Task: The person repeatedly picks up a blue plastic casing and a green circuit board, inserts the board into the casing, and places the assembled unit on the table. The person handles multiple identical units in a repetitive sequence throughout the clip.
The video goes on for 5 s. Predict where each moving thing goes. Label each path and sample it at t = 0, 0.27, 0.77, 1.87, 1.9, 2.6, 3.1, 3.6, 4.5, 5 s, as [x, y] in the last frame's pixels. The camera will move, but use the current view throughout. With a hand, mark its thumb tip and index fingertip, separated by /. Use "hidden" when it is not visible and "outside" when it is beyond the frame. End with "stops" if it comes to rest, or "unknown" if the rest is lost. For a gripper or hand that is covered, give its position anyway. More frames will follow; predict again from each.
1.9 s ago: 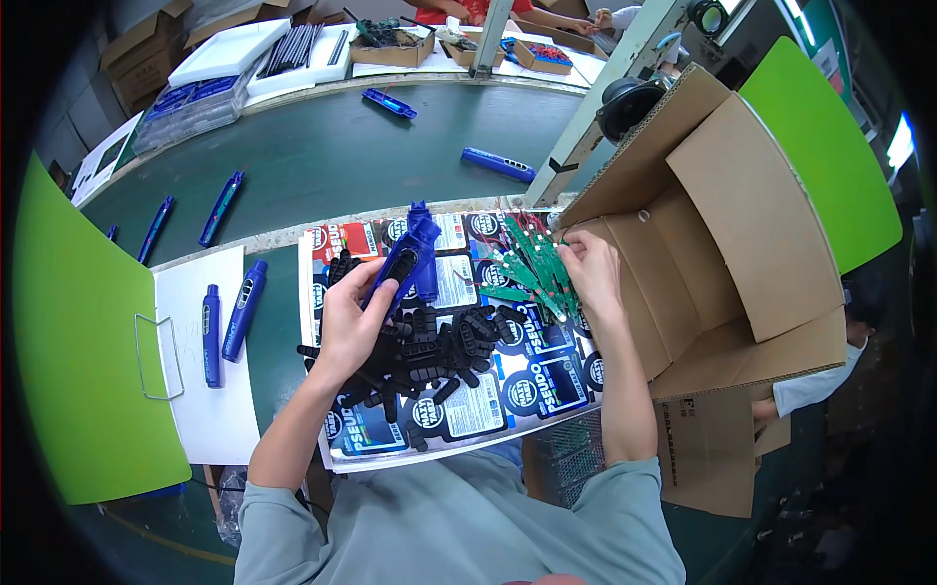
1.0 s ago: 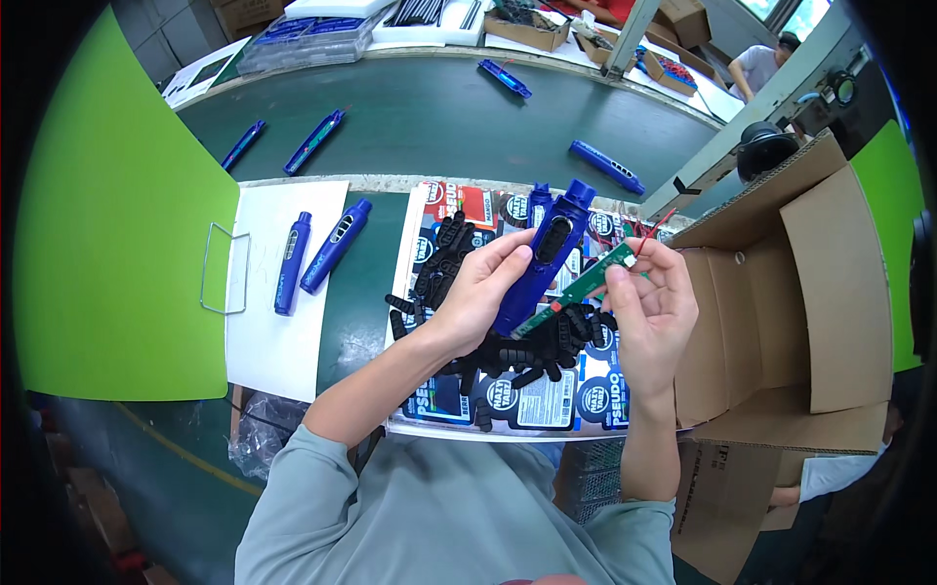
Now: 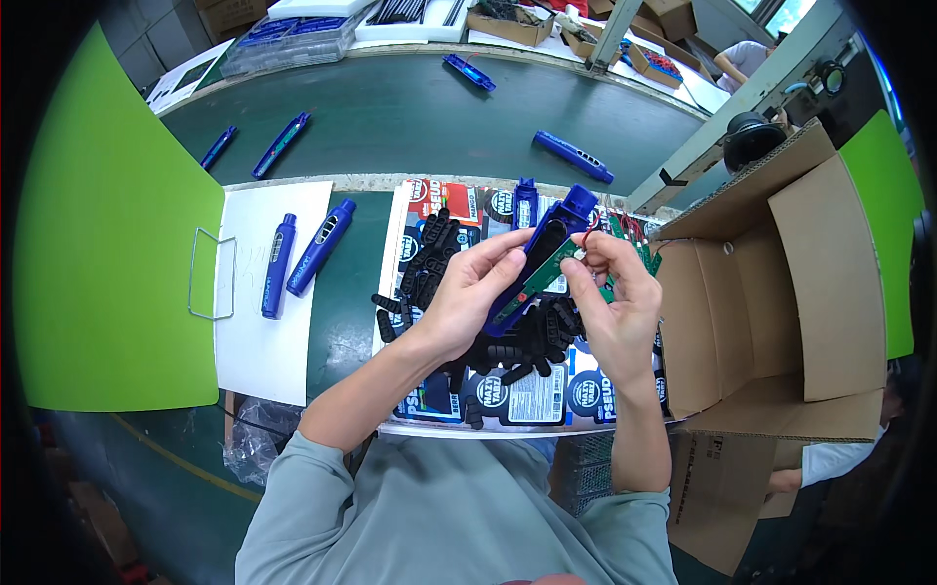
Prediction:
blue plastic casing: [542, 259] [550, 268] [568, 263] [374, 121] [375, 123] [264, 137] stops
blue plastic casing: [574, 156] [574, 156] [574, 156] [574, 156] [574, 156] [565, 129] [584, 151] [558, 235] [562, 247] [536, 240]
green circuit board with red wires: [537, 279] [546, 283] [567, 258] [374, 121] [375, 123] [264, 137] stops
black plastic button strip: hidden hidden hidden [559, 320] [559, 319] [602, 295] [601, 274] [560, 250] [520, 251] [506, 247]
left hand: [520, 252]/[538, 232] [523, 259]/[540, 239] [532, 277]/[540, 238] [354, 135]/[362, 123] [351, 138]/[360, 127] [509, 160]/[523, 142] [508, 194]/[525, 198] [518, 270]/[525, 237] [507, 268]/[511, 246] [494, 264]/[498, 243]
right hand: [567, 263]/[578, 236] [559, 262]/[573, 230] [548, 249]/[581, 216] [562, 330]/[564, 313] [561, 331]/[564, 314] [592, 301]/[597, 279] [598, 283]/[596, 264] [572, 256]/[571, 238] [631, 262]/[639, 244] [619, 280]/[614, 277]

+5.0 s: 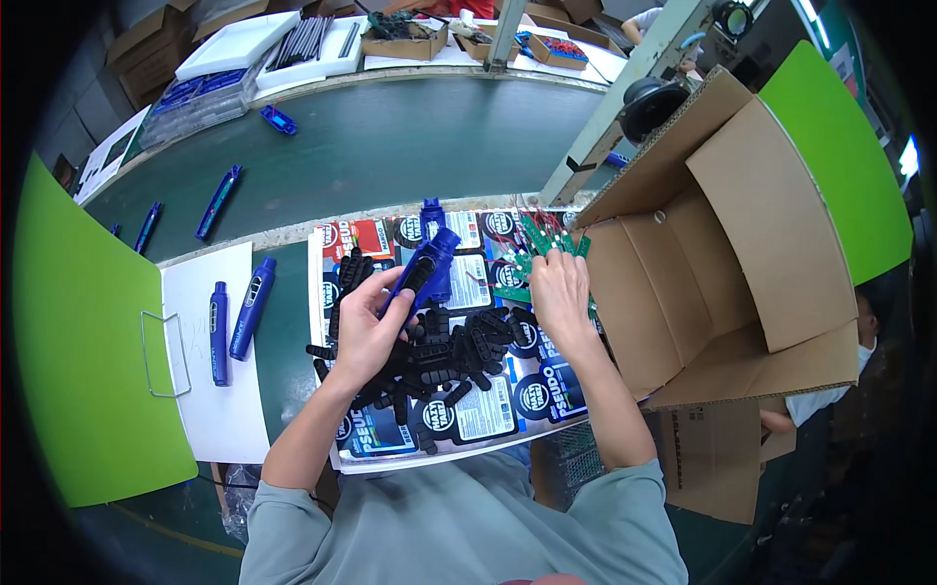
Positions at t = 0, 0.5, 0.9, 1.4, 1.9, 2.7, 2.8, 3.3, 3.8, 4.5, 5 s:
blue plastic casing: [419, 273] [415, 285] [399, 296] [387, 302] [406, 311] [357, 222] [339, 191] [336, 156] [298, 165] stops
blue plastic casing: [433, 234] [433, 234] [433, 234] [433, 234] [433, 234] [433, 234] [433, 234] [433, 234] [433, 234] [479, 241] [498, 266]
green circuit board with red wires: [558, 253] [506, 275] [323, 340] [292, 349] [352, 335] [350, 224] [337, 189] [336, 155] [298, 165] stops
black plastic button strip: [419, 273] [437, 273] [453, 267] [453, 266] hidden hidden hidden hidden hidden hidden hidden
black plastic button strip: hidden hidden hidden hidden hidden hidden hidden [486, 326] [516, 302] [499, 262] [491, 269]
left hand: [410, 293]/[411, 271] [430, 292]/[433, 272] [426, 283]/[447, 263] [427, 284]/[449, 263] [439, 287]/[460, 267] [380, 233]/[385, 213] [350, 203]/[353, 184] [320, 171]/[323, 161] [376, 199]/[370, 201] [469, 260]/[469, 234] [478, 285]/[479, 261]
right hand: [547, 278]/[541, 275] [551, 259]/[560, 228] [477, 286]/[486, 246] [465, 291]/[469, 258] [472, 278]/[483, 242] [490, 271]/[503, 243] [492, 290]/[497, 269] [497, 334]/[489, 318] [518, 308]/[516, 290] [513, 257]/[520, 244] [502, 267]/[539, 235]

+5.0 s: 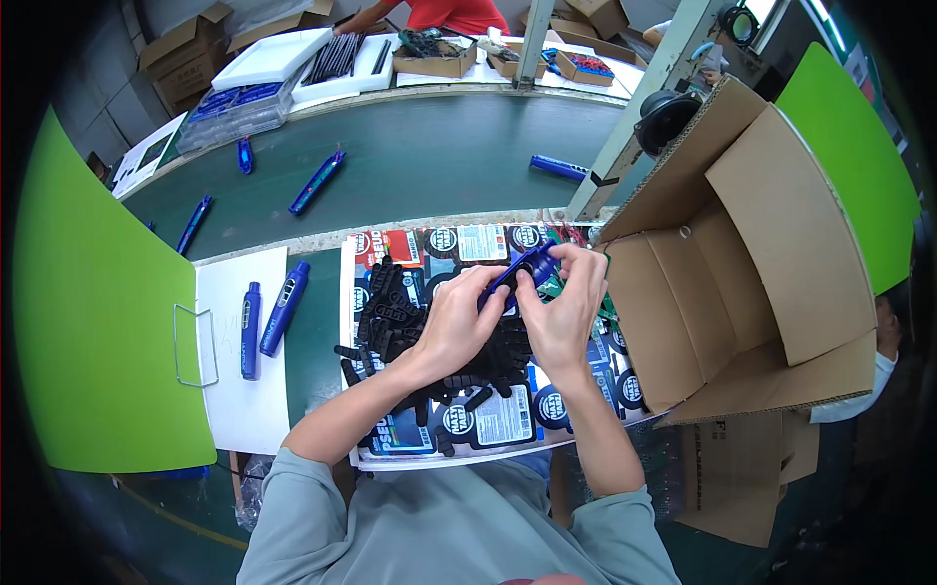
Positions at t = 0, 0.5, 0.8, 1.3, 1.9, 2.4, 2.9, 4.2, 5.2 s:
blue plastic casing: [518, 273] [478, 270] [473, 277] [475, 282] [477, 290] [485, 298] [492, 300] [368, 185] [327, 187]
blue plastic casing: [564, 168] [564, 168] [564, 168] [564, 168] [564, 168] [564, 168] [564, 168] [564, 168] [474, 134]
green circuit board with red wires: hidden [544, 277] [542, 278] [543, 281] [556, 284] [486, 313] [488, 315] [367, 184] [327, 187]
black plastic button strip: [514, 278] [478, 270] [472, 277] [474, 282] [482, 279] [492, 279] [500, 280] hidden hidden
left hand: [501, 293]/[503, 270] [465, 284]/[468, 268] [460, 289]/[464, 270] [462, 293]/[467, 276] [477, 294]/[482, 276] [466, 294]/[484, 267] [473, 298]/[492, 273] [358, 199]/[358, 181] [447, 184]/[453, 158]
right hand: [524, 276]/[559, 246] [561, 295]/[561, 287] [550, 305]/[544, 300] [550, 282]/[550, 276] [586, 254]/[592, 232] [515, 295]/[520, 269] [515, 295]/[514, 273] [491, 322]/[493, 312] [481, 327]/[483, 311]

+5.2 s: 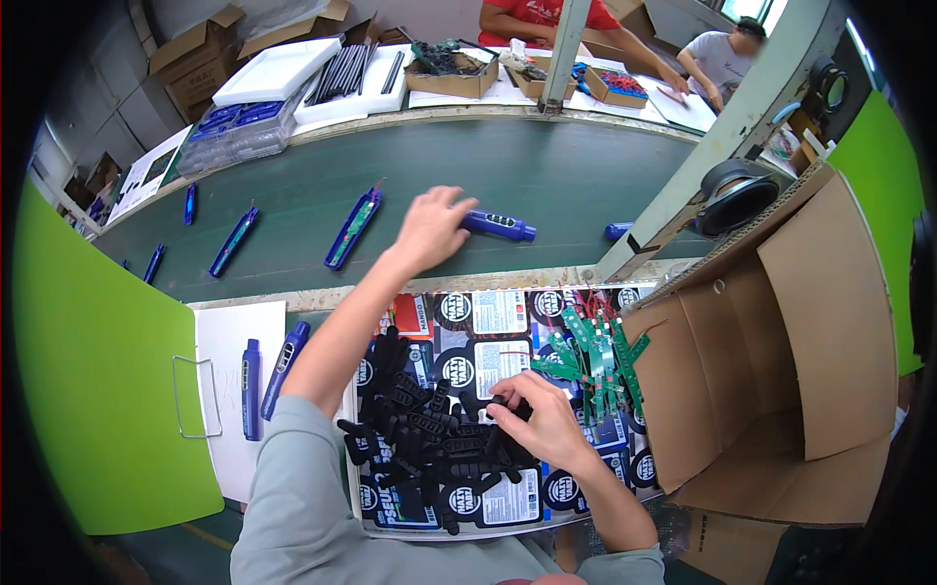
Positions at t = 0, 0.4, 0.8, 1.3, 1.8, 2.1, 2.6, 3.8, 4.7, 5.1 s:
blue plastic casing: [492, 224] [519, 266] [494, 458] [409, 476] [351, 510] [356, 550] [352, 495] [337, 476] [374, 471] [408, 446]
green circuit board with red wires: hidden hidden hidden hidden [539, 396] [557, 369] [584, 358] [401, 429] [423, 399] [438, 382]
black plastic button strip: [501, 404] [571, 371] [509, 395] [447, 438] [419, 395] [393, 355] [388, 357] [412, 372] hidden hidden
left hand: [462, 229]/[470, 199] [491, 249]/[496, 243] [497, 403]/[509, 372] [430, 442]/[431, 426] [409, 415]/[416, 410] [385, 374]/[394, 360] [383, 375]/[392, 370] [387, 395]/[411, 365] [426, 412]/[434, 373] [434, 400]/[442, 361]
right hand: [493, 411]/[497, 393] [569, 379]/[572, 365] [536, 391]/[537, 380] [467, 435]/[497, 411] [533, 412]/[541, 394] [578, 379]/[576, 367] [585, 347]/[581, 316] [430, 406]/[427, 383] [444, 382]/[451, 355] [445, 368]/[458, 338]

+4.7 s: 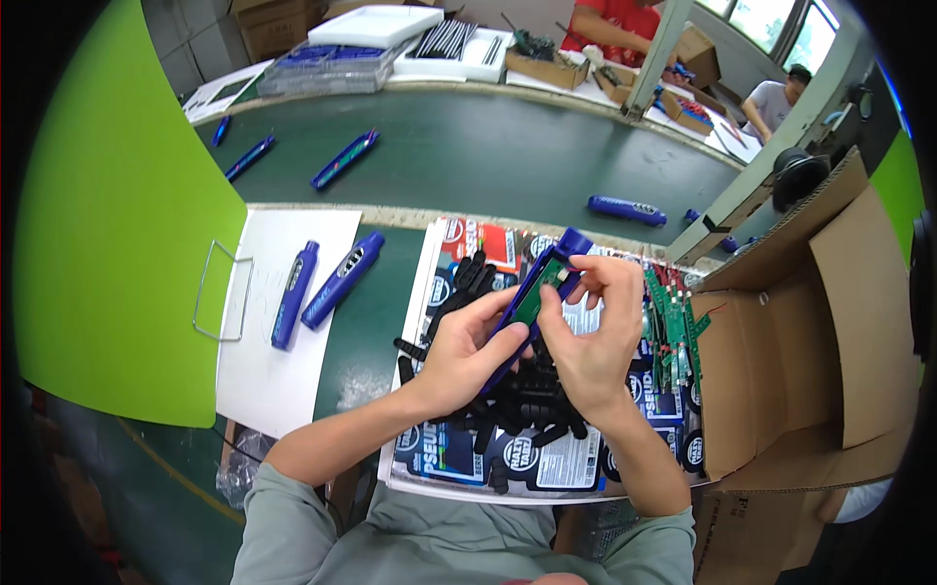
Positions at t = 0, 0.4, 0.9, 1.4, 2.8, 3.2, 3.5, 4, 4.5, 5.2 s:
blue plastic casing: [533, 304] [552, 302] [493, 157] [430, 164] stops
blue plastic casing: [627, 211] [627, 211] [627, 211] [627, 211] [600, 288] [563, 282] [563, 290] [564, 294] [561, 305] [561, 313]
green circuit board with red wires: [533, 300] [542, 295] [482, 156] hidden [369, 156] stops
green circuit board with red wires: hidden hidden hidden hidden hidden hidden [684, 337] [682, 335] [575, 323] [555, 328]
black plastic button strip: hidden hidden [547, 347] [552, 339] [588, 286] [544, 276] [541, 286] [563, 289] stops
left hand: [521, 326]/[532, 291] [526, 320]/[537, 285] [466, 169]/[468, 159] [496, 161]/[503, 140] [569, 307]/[575, 279] [528, 289]/[533, 267] [525, 297]/[533, 280] [550, 304]/[556, 287] [541, 296]/[557, 278] [542, 299]/[561, 281]
right hand: [552, 291]/[577, 250] [549, 283]/[564, 258] [567, 343]/[570, 324] [551, 338]/[551, 322] [605, 283]/[642, 263] [679, 289]/[685, 279] [684, 324]/[690, 306] [703, 315]/[709, 297] [607, 309]/[629, 279] [587, 313]/[596, 289]

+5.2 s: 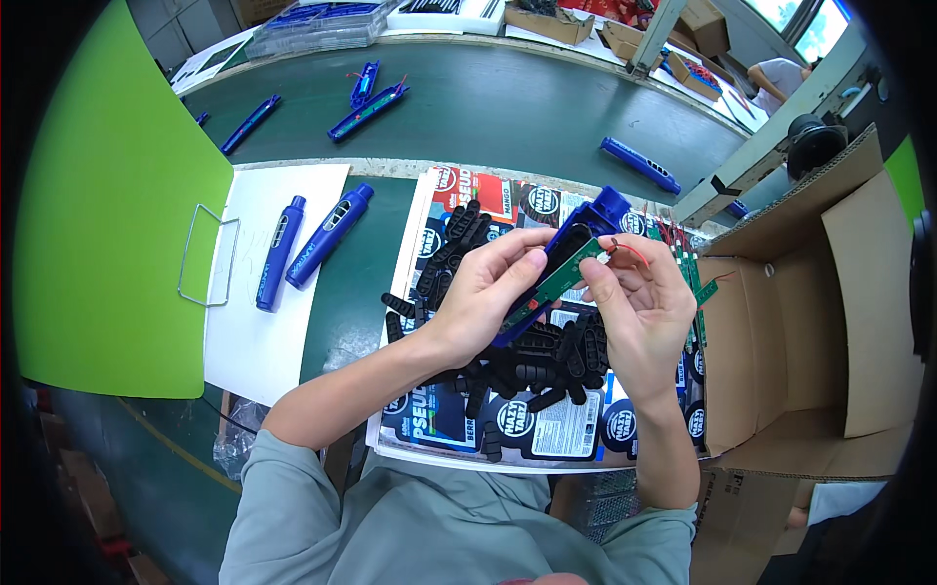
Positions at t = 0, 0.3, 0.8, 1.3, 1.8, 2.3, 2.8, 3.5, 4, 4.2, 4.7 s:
blue plastic casing: [561, 265] [564, 273] [575, 267] [481, 108] [474, 97] [438, 105] stops
blue plastic casing: [329, 235] [329, 235] [329, 235] [331, 234] [333, 234] [334, 233] [518, 246] [570, 250] [582, 247] [547, 236] [554, 254]
green circuit board with red wires: [553, 284] [560, 277] [579, 263] [485, 104] [479, 95] [438, 105] stops
black plastic button strip: hidden hidden hidden [518, 285] [537, 272] [569, 256] [563, 262] [565, 251] [565, 247] [537, 232] [547, 247]
left hand: [540, 251]/[560, 233] [544, 260]/[561, 241] [554, 279]/[565, 246] [454, 119]/[458, 107] [452, 108]/[451, 91] [346, 238]/[336, 201] [509, 252]/[528, 224] [548, 262]/[557, 240] [535, 257]/[557, 222] [525, 242]/[536, 223] [538, 258]/[548, 238]
right hand: [589, 268]/[599, 242] [580, 263]/[604, 233] [578, 255]/[627, 212] [540, 295]/[531, 276] [543, 280]/[539, 267] [587, 256]/[584, 237] [585, 255]/[586, 236] [589, 249]/[606, 235] [590, 256]/[609, 218] [702, 261]/[705, 254] [670, 281]/[679, 269]

